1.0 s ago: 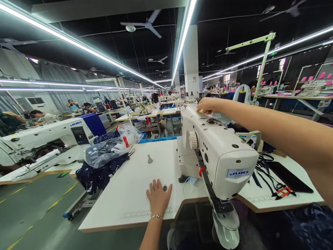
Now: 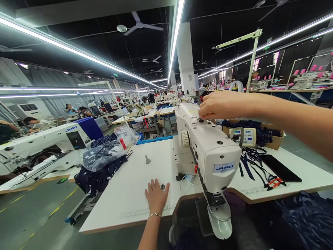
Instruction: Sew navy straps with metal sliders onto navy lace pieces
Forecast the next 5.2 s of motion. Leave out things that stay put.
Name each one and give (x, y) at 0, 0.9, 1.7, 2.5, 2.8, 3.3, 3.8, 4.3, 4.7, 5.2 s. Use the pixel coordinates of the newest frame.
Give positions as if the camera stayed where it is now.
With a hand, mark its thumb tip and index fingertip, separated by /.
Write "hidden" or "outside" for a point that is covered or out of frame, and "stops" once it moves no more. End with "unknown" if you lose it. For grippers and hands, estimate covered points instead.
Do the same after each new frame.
metal bobbin case: (163, 186) (163, 186) (163, 186) hidden hidden hidden (230, 249) outside outside outside
bobbin wound with navy thread: hidden hidden hidden (239, 120) (263, 193) (252, 217) (241, 233) hidden hidden hidden
left hand: (167, 184)/(155, 180) (167, 184)/(156, 180) (168, 184)/(156, 180) (165, 184)/(162, 181) (171, 195)/(171, 195) (258, 246)/(262, 239) (250, 243)/(240, 224) (235, 232)/(236, 220) (244, 237)/(246, 228) (242, 231)/(251, 245)
right hand: (203, 116)/(207, 119) (202, 116)/(207, 120) (202, 114)/(209, 118) (233, 99)/(224, 118) (267, 173)/(252, 173) (259, 195)/(239, 195) (249, 229)/(244, 234) (259, 248)/outside outside (277, 186)/(269, 184)

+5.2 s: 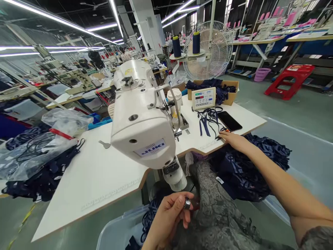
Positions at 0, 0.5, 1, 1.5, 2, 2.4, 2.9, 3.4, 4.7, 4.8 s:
metal bobbin case: (188, 203) (192, 194) (197, 181) (204, 181) (200, 185) (202, 186) (205, 190) (196, 188) stops
orange thread snips: (224, 133) (228, 134) (199, 160) (197, 173) (198, 171) (199, 169) (209, 151) (217, 134) stops
left hand: (184, 195)/(193, 198) (189, 192)/(196, 189) (193, 179)/(192, 167) (200, 177)/(197, 165) (195, 181)/(200, 173) (197, 180)/(189, 164) (200, 184)/(199, 171) (193, 188)/(189, 172) (193, 191)/(192, 190) (192, 191)/(191, 189)
right hand: (223, 140)/(218, 139) (229, 134)/(227, 134) (199, 164)/(197, 159) (197, 171)/(196, 168) (201, 158)/(200, 155) (201, 170)/(199, 165) (202, 159)/(201, 156) (203, 163)/(204, 166) (195, 184)/(192, 187) (197, 183)/(193, 185)

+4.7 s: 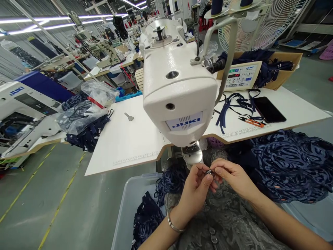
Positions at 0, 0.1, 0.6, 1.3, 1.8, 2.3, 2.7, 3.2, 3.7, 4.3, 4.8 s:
metal bobbin case: (210, 173) (209, 172) (208, 172) (209, 173) (217, 179) (215, 176) (212, 178) (215, 179) stops
left hand: (212, 174)/(210, 173) (212, 174)/(210, 172) (211, 174)/(207, 171) (212, 177)/(210, 172) (218, 179)/(220, 179) (215, 174)/(216, 174) (218, 180)/(217, 178) (216, 176)/(215, 177) (210, 173)/(214, 175) stops
right hand: (215, 168)/(211, 171) (217, 168)/(211, 169) (226, 161)/(220, 165) (214, 171)/(211, 172) (216, 166)/(217, 173) (221, 178)/(217, 177) (221, 179)/(215, 180) (217, 173)/(222, 183) (217, 173)/(221, 184) stops

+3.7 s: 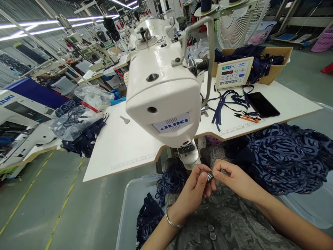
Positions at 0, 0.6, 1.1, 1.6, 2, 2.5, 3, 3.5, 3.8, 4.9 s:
left hand: (206, 172)/(211, 174) (208, 174)/(212, 173) (206, 174)/(212, 171) (207, 175)/(213, 172) (208, 175)/(213, 173) (208, 176)/(213, 172) (210, 176)/(214, 171) (211, 178)/(215, 172) (212, 178)/(213, 169) (183, 156)/(185, 157)

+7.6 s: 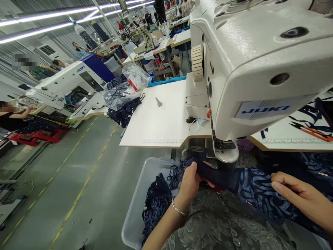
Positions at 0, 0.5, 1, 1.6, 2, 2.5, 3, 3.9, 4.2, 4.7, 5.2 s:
navy lace piece with mesh band: (229, 181) (194, 172) (193, 180) (200, 177) (204, 176) (203, 176) (217, 180) (212, 177) stops
left hand: (195, 162)/(211, 168) (190, 163)/(187, 160) (187, 167)/(184, 175) (170, 155)/(170, 159) (173, 154)/(172, 158) (173, 154)/(172, 160) (210, 172)/(211, 161) (243, 189)/(240, 191) (244, 189)/(239, 191) (243, 190)/(241, 193) (238, 186)/(237, 187)

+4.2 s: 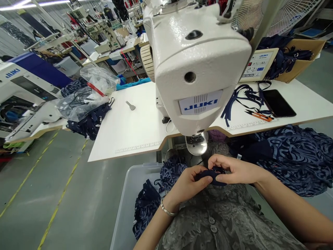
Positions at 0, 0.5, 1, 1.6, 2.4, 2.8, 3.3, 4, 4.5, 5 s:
navy lace piece with mesh band: (187, 174) (187, 173) (187, 173) (183, 170) (174, 175) (175, 177) (184, 171) (173, 172) (173, 171) (175, 171)
left hand: (213, 178)/(212, 180) (212, 178)/(213, 181) (210, 176)/(210, 177) (196, 172)/(198, 172) (195, 174)/(202, 168) (200, 169)/(203, 175) (203, 170)/(198, 173) (186, 161)/(189, 161) (191, 164)/(190, 163) (193, 165)/(195, 165)
right hand: (217, 178)/(209, 170) (216, 179)/(209, 171) (213, 173)/(207, 168) (214, 174)/(208, 175) (204, 168)/(200, 173) (208, 169)/(202, 174) (209, 164)/(206, 167) (212, 126)/(214, 125) (225, 132)/(224, 130) (207, 166)/(202, 165)

